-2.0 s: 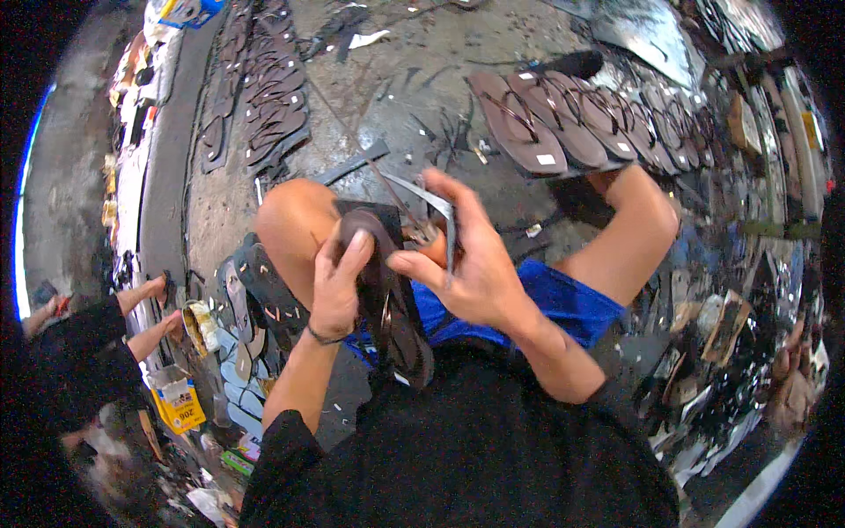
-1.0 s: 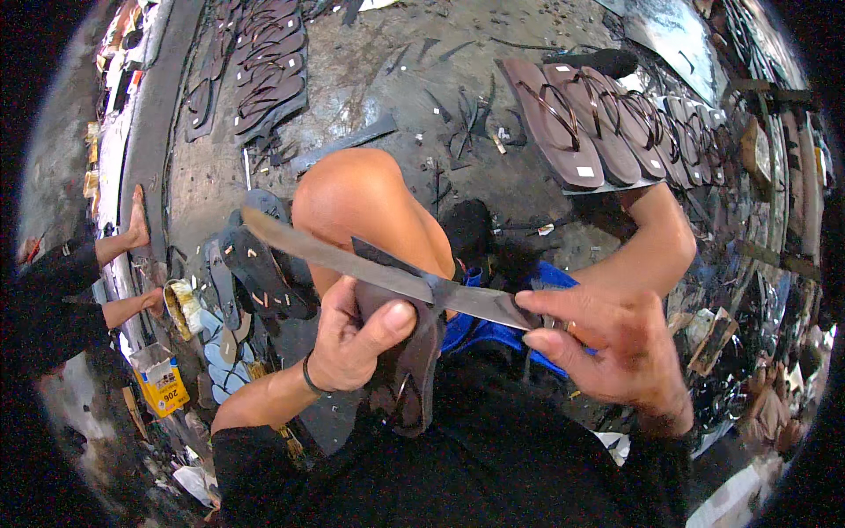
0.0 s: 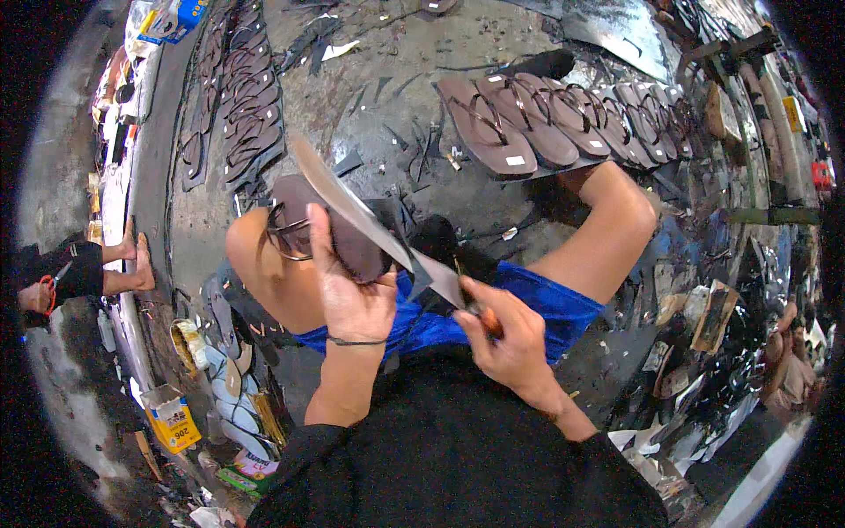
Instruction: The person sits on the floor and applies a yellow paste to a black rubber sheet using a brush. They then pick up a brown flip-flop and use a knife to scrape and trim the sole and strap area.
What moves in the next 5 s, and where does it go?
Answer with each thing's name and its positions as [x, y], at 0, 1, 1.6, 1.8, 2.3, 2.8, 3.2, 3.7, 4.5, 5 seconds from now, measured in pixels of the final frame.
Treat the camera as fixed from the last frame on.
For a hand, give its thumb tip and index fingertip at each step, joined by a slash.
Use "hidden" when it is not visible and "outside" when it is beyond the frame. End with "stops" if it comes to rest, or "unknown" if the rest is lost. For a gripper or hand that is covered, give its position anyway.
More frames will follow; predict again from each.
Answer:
long knife with orange handle: [403, 251] [473, 217] [507, 225] [498, 227] [492, 206] [479, 211] [466, 215] [447, 223] [399, 235] [391, 318]
brown flip-flop: [330, 231] [298, 159] [352, 47] stops
brown flip-flop: [486, 127] [486, 127] [424, 114] [425, 116] [428, 149] [427, 161] [426, 167] [237, 296] [323, 312] [355, 360]
black rubber sheet with a row of flip-flops: [594, 123] [594, 123] [573, 116] [571, 115] [557, 121] [554, 124] [565, 121] stops
left hand: [314, 221]/[348, 210] [316, 168]/[347, 164] [435, 130]/[441, 132] [434, 130]/[439, 132] [434, 171]/[443, 169] [425, 179]/[435, 176] [421, 196]/[428, 188] [177, 278]/[178, 257] [283, 262]/[285, 220] [355, 328]/[353, 284]
right hand: [463, 315]/[472, 278] [489, 272]/[483, 247] [508, 282]/[520, 257] [497, 265]/[508, 250] [483, 219]/[495, 214] [461, 201]/[459, 177] [425, 155]/[436, 155] [451, 237]/[447, 211] [419, 255]/[414, 228] [482, 354]/[477, 326]

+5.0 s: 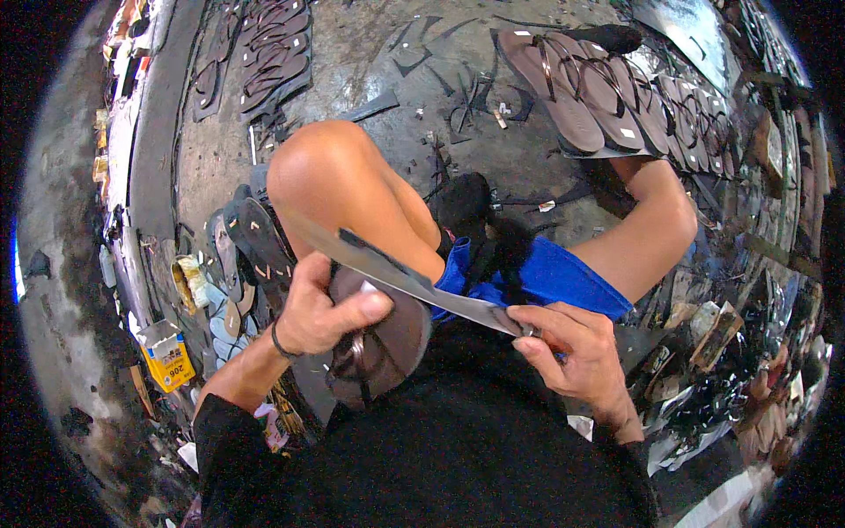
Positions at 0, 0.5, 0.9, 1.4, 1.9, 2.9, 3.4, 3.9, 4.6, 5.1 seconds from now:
long knife with orange handle: [422, 289] [477, 265] [428, 167] [480, 268] [419, 268] [442, 100] [397, 261] [396, 231] [475, 178] [448, 175]
brown flip-flop: [379, 337] [401, 332] [353, 239] [375, 198] [355, 234] [416, 267] [343, 296] [371, 309] [369, 232] [356, 165]
left hand: [385, 303]/[385, 247] [441, 332]/[438, 250] [343, 262]/[401, 229] [373, 211]/[386, 189] [351, 265]/[374, 250] [414, 318]/[399, 264] [272, 198]/[310, 187] [341, 235]/[365, 188] [419, 202]/[399, 151] [354, 154]/[396, 139]
right hand: [515, 344]/[516, 314] [490, 293]/[462, 226] [492, 291]/[477, 237] [528, 344]/[537, 319] [474, 313]/[467, 283] [427, 169]/[437, 180] [466, 316]/[471, 285] [512, 287]/[512, 241] [500, 198]/[451, 144] [504, 281]/[514, 241]

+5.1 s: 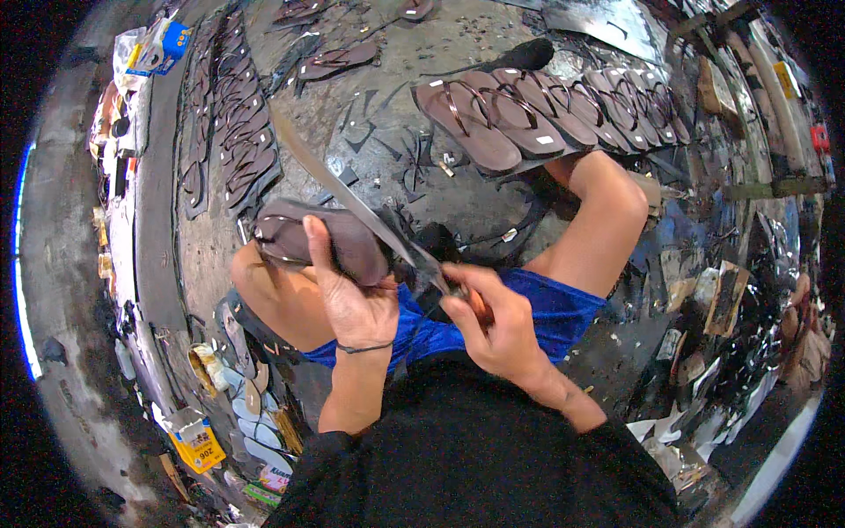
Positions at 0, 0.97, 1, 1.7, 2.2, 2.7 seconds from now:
long knife with orange handle: [383, 231] [466, 210] [478, 195] [474, 234] [472, 223] hidden
brown flip-flop: [321, 240] [313, 169] [303, 140] [373, 77] stops
brown flip-flop: [467, 125] [467, 125] [467, 125] [407, 122] [424, 154] [429, 167]
black rubber sheet with a row of flip-flops: [561, 115] [561, 115] [561, 115] [544, 111] [540, 126] [536, 136]
left hand: [307, 231]/[338, 212] [335, 216]/[367, 194] [322, 191]/[362, 165] [409, 119]/[424, 140] [431, 162]/[450, 173] [433, 174]/[455, 179]
right hand: [452, 307]/[453, 271] [473, 274]/[475, 242] [483, 272]/[489, 236] [479, 271]/[488, 251] [465, 237]/[476, 226] [464, 237]/[465, 221]

